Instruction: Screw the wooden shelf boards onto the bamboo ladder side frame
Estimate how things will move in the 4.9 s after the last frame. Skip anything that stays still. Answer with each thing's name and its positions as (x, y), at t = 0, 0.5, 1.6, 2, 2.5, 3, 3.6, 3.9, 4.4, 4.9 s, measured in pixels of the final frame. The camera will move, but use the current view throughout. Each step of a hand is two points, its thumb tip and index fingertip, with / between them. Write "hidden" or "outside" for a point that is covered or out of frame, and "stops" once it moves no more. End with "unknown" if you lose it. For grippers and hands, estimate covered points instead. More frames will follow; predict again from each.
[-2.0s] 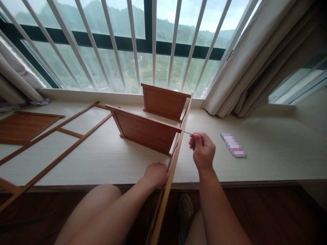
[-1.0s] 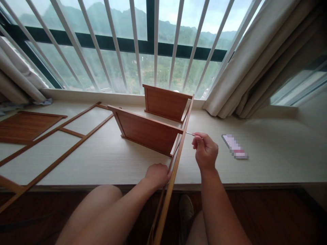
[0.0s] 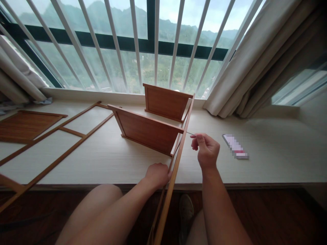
right hand: (198, 135)/(191, 138) (199, 132)/(193, 141) (205, 133)/(195, 136) (200, 132)/(196, 139) (198, 132)/(196, 133) (199, 129)/(196, 131) (198, 133)/(195, 134) (198, 134)/(193, 136) stops

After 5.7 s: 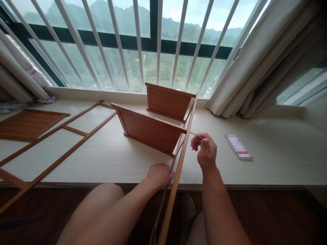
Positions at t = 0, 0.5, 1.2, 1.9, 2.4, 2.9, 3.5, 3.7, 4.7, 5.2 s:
right hand: (205, 139)/(195, 142) (204, 140)/(194, 140) (207, 137)/(195, 141) (208, 136)/(200, 147) (203, 133)/(200, 144) (202, 135)/(195, 141) (203, 131)/(198, 144) (203, 131)/(197, 144) (201, 134)/(196, 141) (203, 131)/(196, 142)

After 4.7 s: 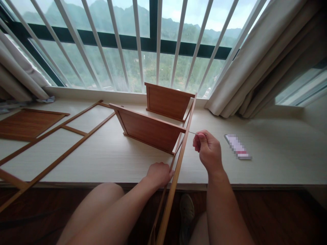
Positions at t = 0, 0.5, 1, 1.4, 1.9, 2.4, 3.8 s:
left hand: (173, 171)/(166, 173) (173, 171)/(166, 174) (174, 171)/(166, 174) (174, 171)/(166, 174) (174, 171)/(167, 173) (173, 171)/(167, 172) (151, 183)/(152, 184)
right hand: (200, 133)/(195, 140) (202, 131)/(195, 142) (201, 132)/(197, 144) (203, 132)/(196, 144) (199, 133)/(195, 142) (201, 130)/(196, 142) (193, 167)/(190, 175)

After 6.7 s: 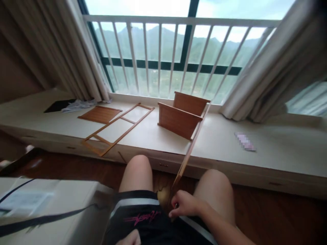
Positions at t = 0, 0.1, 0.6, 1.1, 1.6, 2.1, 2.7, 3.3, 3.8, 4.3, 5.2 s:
small metal screw: hidden hidden hidden hidden (202, 144) (199, 142) (195, 140) stops
right hand: (171, 217)/(178, 214) (170, 222)/(173, 215) (185, 215)/(178, 205) (214, 181)/(209, 183) (202, 143)/(200, 144) (198, 141)/(196, 141) stops

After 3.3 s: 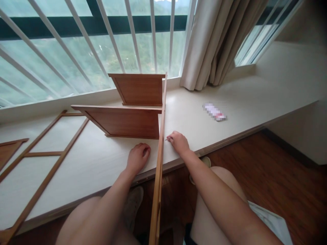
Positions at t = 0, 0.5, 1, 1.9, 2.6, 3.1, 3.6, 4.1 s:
bamboo ladder frame with two shelf boards attached: (160, 112) (160, 112) (160, 112) (160, 112) (159, 112) (154, 117) (146, 127) (142, 125)
small metal screw: (167, 140) (167, 139) (166, 139) (166, 139) (165, 138) (161, 141) (156, 148) (155, 151)
left hand: (148, 151)/(150, 152) (150, 149)/(151, 151) (156, 152)/(158, 149) (111, 135)/(106, 130) (113, 136)/(107, 130) (137, 165)/(148, 159) (119, 228)/(127, 203) (89, 215)/(102, 194)
right hand: (168, 139)/(168, 140) (168, 138)/(167, 139) (167, 138)/(165, 138) (167, 141)/(167, 140) (166, 138)/(167, 139) (163, 141)/(163, 142) (157, 149)/(158, 149) (156, 152)/(158, 151)

